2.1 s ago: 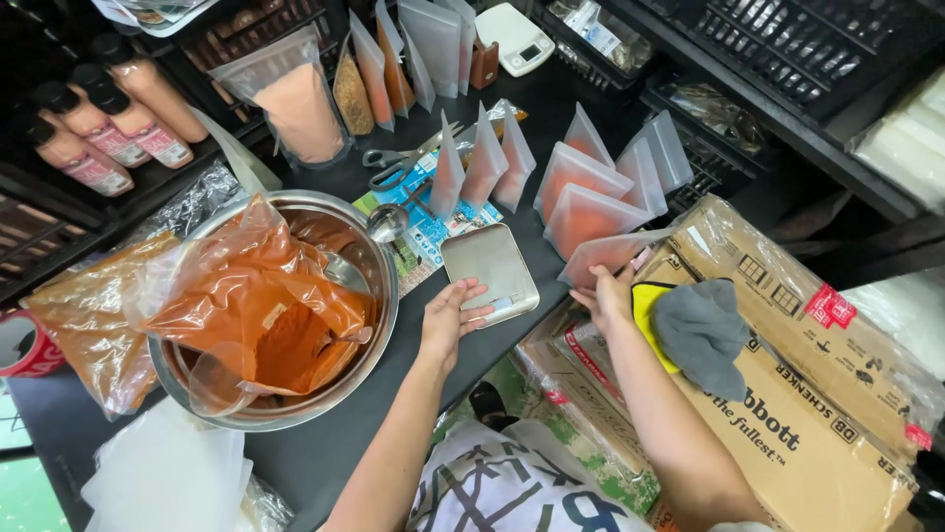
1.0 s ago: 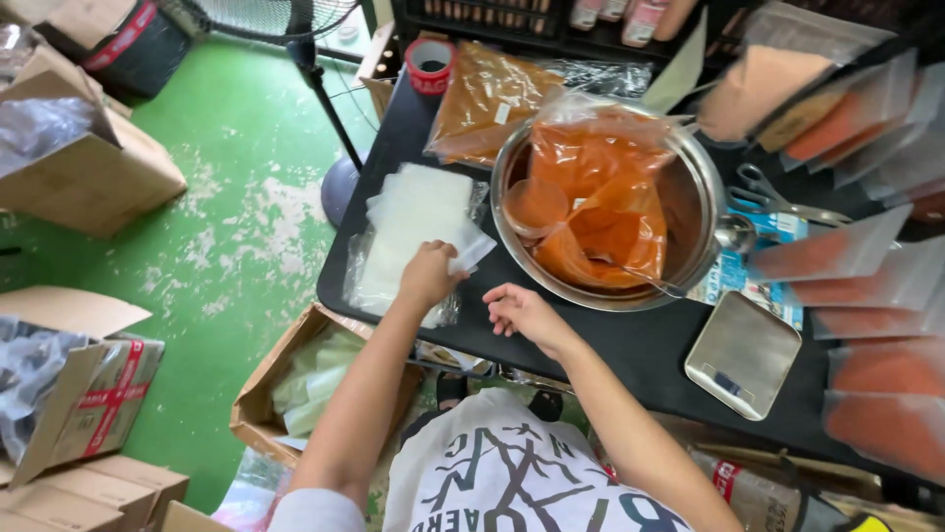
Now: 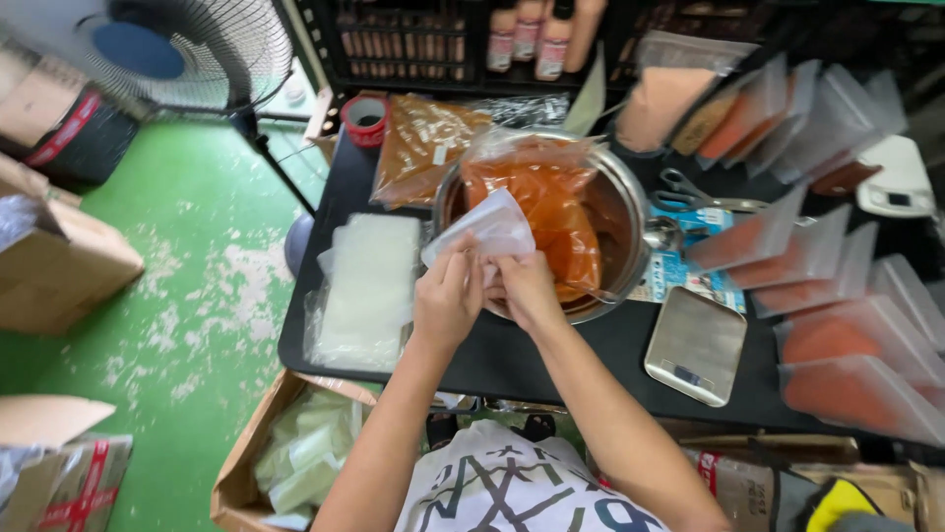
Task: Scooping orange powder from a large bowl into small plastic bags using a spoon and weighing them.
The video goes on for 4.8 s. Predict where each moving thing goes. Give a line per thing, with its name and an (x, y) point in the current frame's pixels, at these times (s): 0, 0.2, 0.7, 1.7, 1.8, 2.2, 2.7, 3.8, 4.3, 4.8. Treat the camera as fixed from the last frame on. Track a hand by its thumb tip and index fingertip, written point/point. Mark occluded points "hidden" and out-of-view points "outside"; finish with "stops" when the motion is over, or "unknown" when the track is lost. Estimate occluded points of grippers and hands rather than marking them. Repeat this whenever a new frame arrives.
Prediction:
frosted zip pouch: (484, 232) (556, 202) (843, 329) (723, 247) (688, 234) (621, 221) (598, 210) (582, 242) (494, 220) (415, 270)
left hand: (474, 256)/(475, 261) (557, 234)/(549, 231) (759, 322)/(780, 274) (633, 205)/(630, 198) (606, 196)/(597, 175) (517, 198)/(520, 187) (507, 197)/(517, 187) (537, 246)/(491, 194) (525, 222)/(475, 148) (428, 255)/(373, 232)
right hand: (485, 258)/(482, 267) (569, 231)/(585, 238) (829, 376)/(825, 340) (728, 296)/(744, 279) (695, 282)/(713, 260) (653, 259)/(668, 215) (639, 244)/(650, 188) (621, 262)/(625, 215) (609, 263)/(611, 251) (483, 262)/(488, 265)

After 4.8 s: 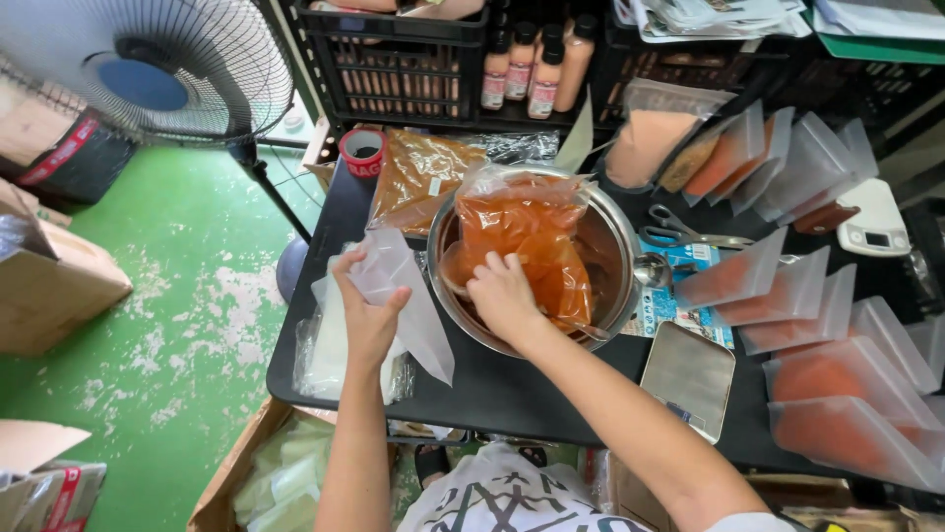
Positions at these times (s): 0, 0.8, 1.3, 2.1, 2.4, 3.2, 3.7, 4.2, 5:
frosted zip pouch: (405, 299) (463, 327) (459, 334) (457, 339) (464, 342) (486, 339) (475, 363) (469, 367) (469, 359)
clear plastic funnel: (462, 270) (472, 269) (455, 268) (461, 276) (477, 283) (500, 292) (488, 319) stops
long metal spoon: (585, 328) (588, 316) (590, 308) (582, 316) (608, 308) (557, 316) (539, 352) (529, 365) (586, 298)
left hand: (418, 283)/(365, 260) (502, 328)/(421, 266) (490, 327)/(402, 275) (489, 334)/(409, 279) (496, 342)/(429, 282) (519, 341)/(451, 289) (516, 349)/(445, 312) (506, 352)/(439, 316) (503, 347)/(438, 310)
right hand: (473, 290)/(477, 292) (566, 320)/(579, 271) (598, 309)/(594, 304) (648, 317)/(632, 316) (684, 308)/(665, 307) (618, 326)/(600, 322) (585, 389)/(580, 372) (582, 407)/(576, 386) (580, 303)/(578, 306)

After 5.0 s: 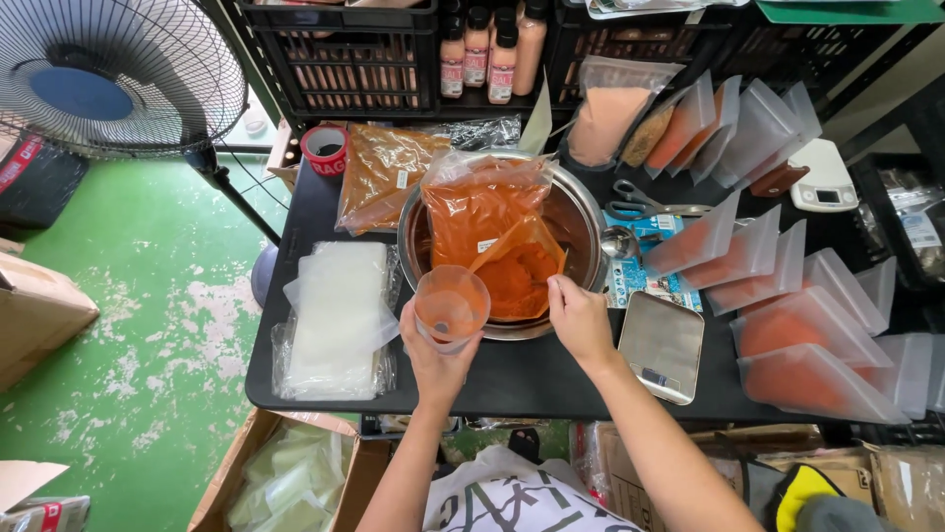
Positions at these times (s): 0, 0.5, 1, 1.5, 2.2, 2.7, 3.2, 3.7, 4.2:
frosted zip pouch: (446, 346) (442, 344) (442, 339) (452, 333) (437, 365) stops
clear plastic funnel: (452, 303) (446, 300) (458, 295) (462, 288) (444, 324) (449, 322) (443, 324) (444, 316) (444, 315)
long metal spoon: (555, 275) (559, 285) (588, 259) (519, 292) (499, 341) (556, 262) (531, 282) (574, 289) (583, 284)
right hand: (549, 280)/(548, 283) (612, 276)/(597, 278) (662, 242)/(651, 241) (558, 283)/(543, 286) (543, 368)/(529, 360) (566, 259)/(565, 260) (571, 272)/(557, 279) (636, 283)/(622, 283) (655, 279)/(640, 280)

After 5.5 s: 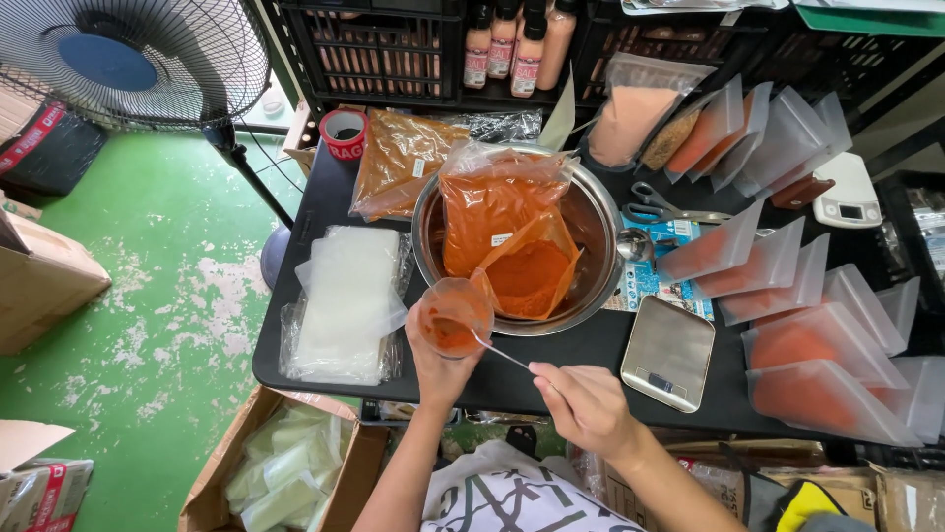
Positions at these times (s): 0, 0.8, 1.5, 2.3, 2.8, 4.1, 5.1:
long metal spoon: (499, 352) (572, 288) (579, 288) (571, 273) (523, 314) (554, 292) (587, 277)
right hand: (542, 383)/(535, 368) (581, 289)/(579, 293) (640, 286)/(627, 285) (649, 258)/(632, 256) (571, 324)/(555, 322) (558, 291)/(557, 288) (669, 275)/(654, 270)

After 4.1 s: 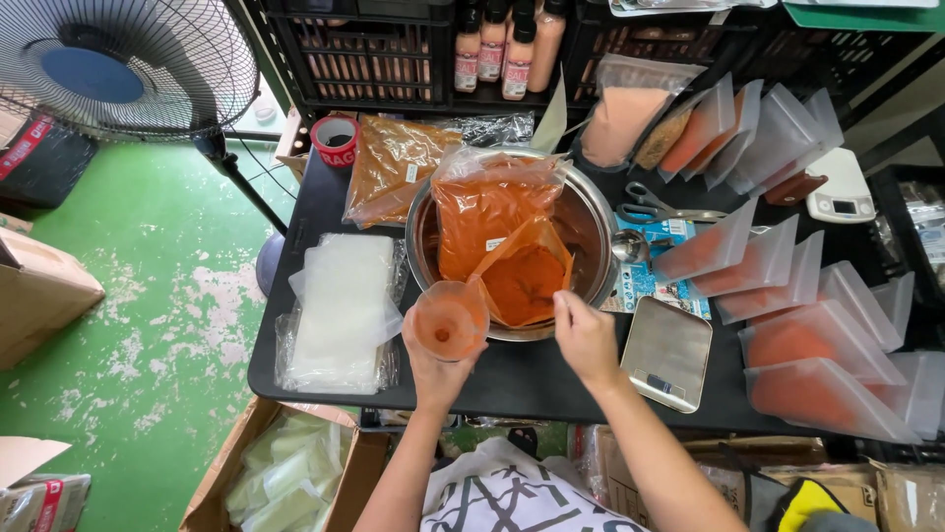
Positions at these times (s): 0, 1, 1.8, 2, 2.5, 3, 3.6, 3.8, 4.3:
frosted zip pouch: (446, 359) (447, 361) (485, 390) (556, 396) (710, 334) (738, 333) (741, 334) (740, 330) (720, 322)
clear plastic funnel: (450, 319) (451, 320) (492, 351) (572, 360) (728, 306) (757, 287) (772, 288) (770, 279) (485, 217)
long metal spoon: (548, 299) (580, 284) (556, 355) (648, 369) (849, 361) (859, 335) (862, 340) (894, 341) (873, 355)
left hand: (484, 342)/(411, 307) (486, 344)/(410, 308) (520, 373)/(459, 327) (596, 390)/(545, 323) (730, 349)/(718, 270) (755, 328)/(746, 217) (769, 330)/(768, 217) (771, 327)/(761, 215) (511, 245)/(447, 190)
right hand: (552, 298)/(551, 295) (662, 280)/(647, 275) (611, 379)/(601, 368) (708, 406)/(702, 394) (890, 421)/(878, 406) (900, 381)/(881, 368) (918, 385)/(897, 369) outside outside

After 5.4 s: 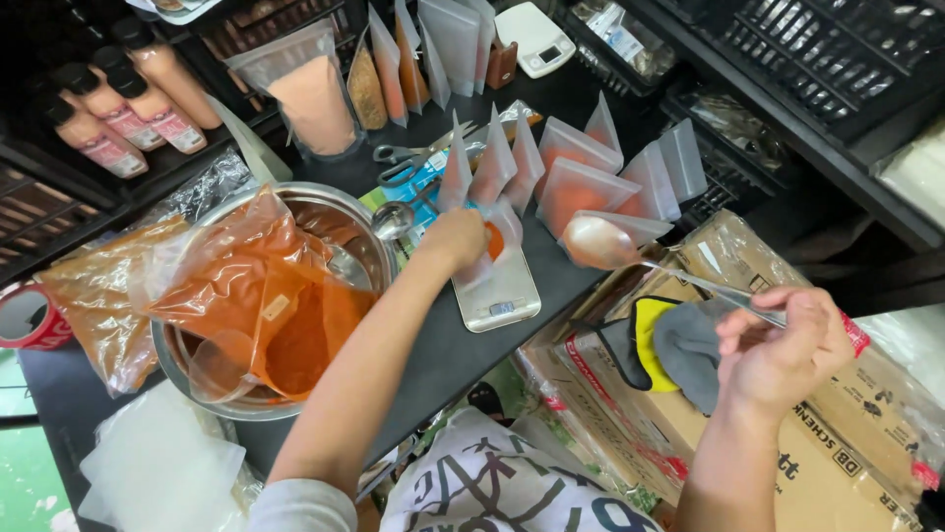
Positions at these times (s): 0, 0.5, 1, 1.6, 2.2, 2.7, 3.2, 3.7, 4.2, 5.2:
frosted zip pouch: (487, 248) (509, 265) (512, 262) (497, 252) (479, 252) (479, 252) (479, 252) (486, 265) (497, 295) (380, 308)
long metal spoon: (672, 272) (572, 257) (543, 251) (586, 257) (440, 283) (299, 389) stops
left hand: (469, 235)/(472, 246) (510, 252)/(496, 254) (514, 254)/(500, 256) (497, 235)/(482, 246) (454, 209)/(446, 232) (430, 315)/(429, 328) (429, 313)/(423, 314) (492, 274)/(472, 242) (479, 254)/(493, 261) (317, 277)/(345, 295)
right hand: (803, 295)/(755, 307) (607, 231)/(596, 254) (565, 229)/(557, 250) (652, 241)/(635, 262) (530, 261)/(516, 279) (341, 383)/(331, 381) (352, 380)/(330, 347) (479, 264)/(482, 261) (479, 244)/(486, 250) (427, 228)/(437, 226)

